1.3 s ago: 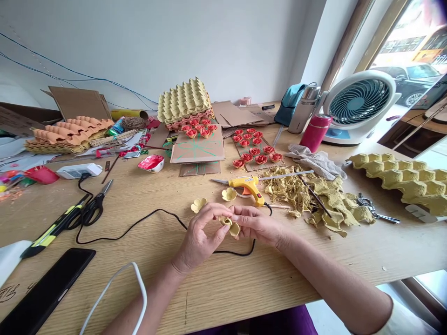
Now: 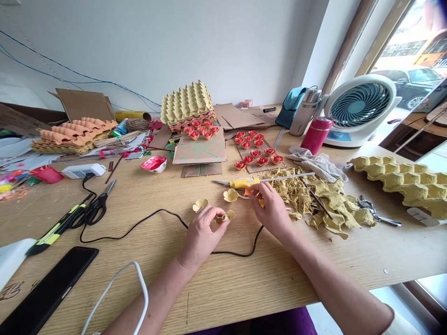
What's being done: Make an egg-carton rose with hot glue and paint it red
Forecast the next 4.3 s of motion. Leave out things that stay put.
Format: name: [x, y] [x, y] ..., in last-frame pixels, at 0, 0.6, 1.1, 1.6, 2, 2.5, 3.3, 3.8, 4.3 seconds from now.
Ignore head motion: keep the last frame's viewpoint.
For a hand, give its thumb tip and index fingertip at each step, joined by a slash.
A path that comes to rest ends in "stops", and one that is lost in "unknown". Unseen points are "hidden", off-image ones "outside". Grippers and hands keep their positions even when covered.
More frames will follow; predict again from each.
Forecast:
yellow hot glue gun: [249, 184] [252, 182] [249, 175] [242, 185] [234, 196] [226, 206] [221, 212] stops
rolled egg-carton rose bud: [225, 218] [227, 223] [222, 215] [211, 209] [198, 207] [194, 210] stops
left hand: [223, 219]/[225, 219] [224, 226]/[224, 224] [220, 218]/[219, 216] [208, 211]/[211, 206] [198, 207]/[203, 204] [196, 207]/[203, 202] [197, 206]/[204, 201] stops
right hand: [251, 195]/[248, 195] [255, 190]/[256, 188] [260, 192]/[248, 187] [247, 206]/[242, 200] [242, 212]/[233, 207] [239, 218]/[230, 219] [235, 226]/[222, 205] stops

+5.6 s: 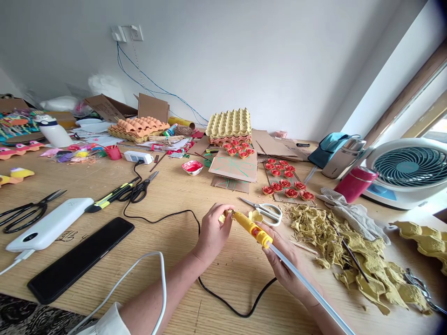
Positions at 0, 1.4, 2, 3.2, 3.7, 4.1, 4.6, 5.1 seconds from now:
yellow hot glue gun: [256, 231] [280, 208] [274, 215] [275, 209] stops
rolled egg-carton rose bud: [223, 218] [240, 229] [240, 229] [243, 239] [242, 241] [242, 243] [242, 247] [241, 250]
left hand: [228, 214]/[235, 211] [240, 231]/[239, 230] [240, 231]/[239, 232] [244, 239]/[242, 241] [244, 245]/[242, 243] [235, 252]/[242, 242] [236, 252]/[242, 248] [237, 253]/[241, 251]
right hand: [263, 248]/[253, 224] [284, 217]/[282, 224] [282, 224]/[283, 227] [276, 220]/[273, 220] [254, 242]/[248, 236] [253, 243]/[247, 239] [252, 249]/[249, 248] [247, 254]/[247, 250]

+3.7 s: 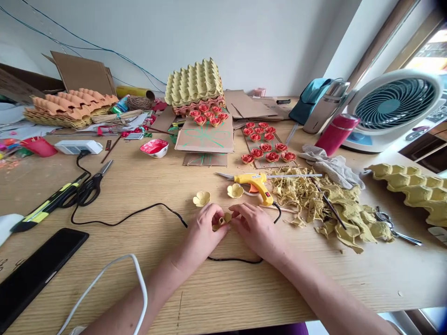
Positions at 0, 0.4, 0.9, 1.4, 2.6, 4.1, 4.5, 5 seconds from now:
rolled egg-carton rose bud: [222, 221] [221, 222] [222, 227] [221, 230] [222, 229] [222, 230] [222, 230] [225, 224]
left hand: [225, 224]/[221, 223] [215, 233]/[221, 223] [217, 233]/[222, 229] [217, 234]/[221, 233] [217, 234]/[220, 233] [220, 233]/[220, 231] [220, 234]/[221, 232] [223, 232]/[219, 214]
right hand: [235, 218]/[228, 214] [233, 219]/[227, 217] [234, 226]/[230, 227] [228, 233]/[228, 229] [257, 189]/[257, 202] [230, 232]/[227, 231] [230, 232]/[227, 231] [232, 230]/[230, 228]

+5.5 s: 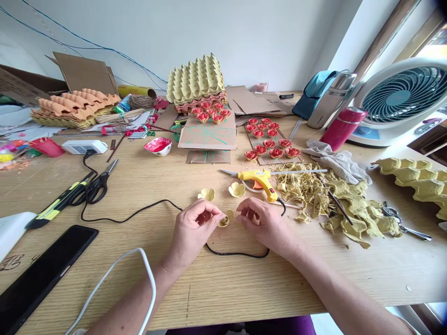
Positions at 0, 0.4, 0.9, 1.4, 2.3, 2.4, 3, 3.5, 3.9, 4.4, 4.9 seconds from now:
rolled egg-carton rose bud: [225, 220] [225, 225] [230, 227] [234, 229] [230, 227] [218, 211] [213, 208] [212, 207] [211, 207] [214, 208] [225, 219]
left hand: [221, 213]/[218, 221] [223, 216]/[227, 223] [225, 217]/[218, 219] [233, 238]/[239, 223] [233, 232]/[241, 219] [226, 218]/[227, 205] [224, 214]/[224, 197] [222, 216]/[219, 195] [224, 214]/[219, 195] [224, 216]/[221, 198] [228, 223]/[233, 207]
right hand: [241, 216]/[240, 216] [231, 227]/[221, 214] [233, 217]/[237, 224] [246, 209]/[247, 220] [290, 189]/[286, 198] [314, 174]/[308, 185] [375, 165]/[369, 183] [396, 156]/[388, 169] outside outside unknown

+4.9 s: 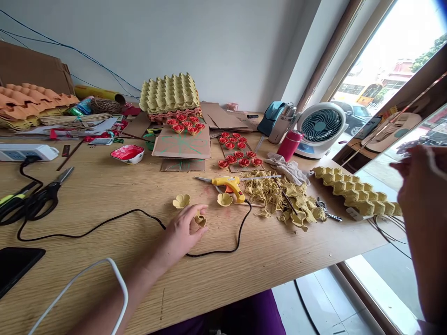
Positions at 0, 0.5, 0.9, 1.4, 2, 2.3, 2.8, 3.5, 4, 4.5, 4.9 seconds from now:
rolled egg-carton rose bud: [200, 221] [203, 224] [203, 225] [202, 223] [202, 224] [201, 219] [205, 221] [209, 221] [209, 221] [208, 220] [206, 218]

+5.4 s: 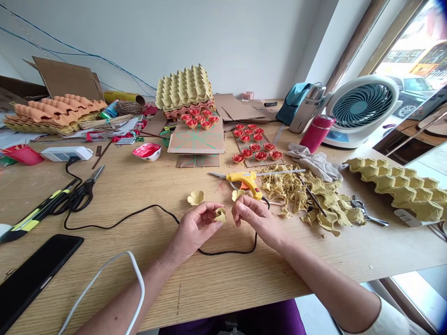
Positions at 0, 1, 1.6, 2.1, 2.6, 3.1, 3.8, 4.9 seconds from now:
yellow hot glue gun: [245, 180] [245, 180] [247, 173] [262, 157] [257, 174] [232, 190] [260, 172] [283, 165]
rolled egg-carton rose bud: [220, 215] [214, 210] [209, 206] [205, 202] [217, 211] [223, 212] [245, 189] [265, 178]
left hand: [222, 222]/[223, 209] [219, 216]/[216, 205] [213, 212]/[211, 201] [209, 208]/[207, 198] [218, 216]/[218, 207] [220, 219]/[225, 204] [214, 207]/[213, 196] [188, 193]/[179, 197]
right hand: [235, 206]/[238, 218] [238, 207]/[248, 215] [255, 183]/[255, 180] [269, 185]/[263, 170] [258, 193]/[254, 184] [221, 218]/[231, 204] [248, 191]/[257, 185] [266, 179]/[278, 179]

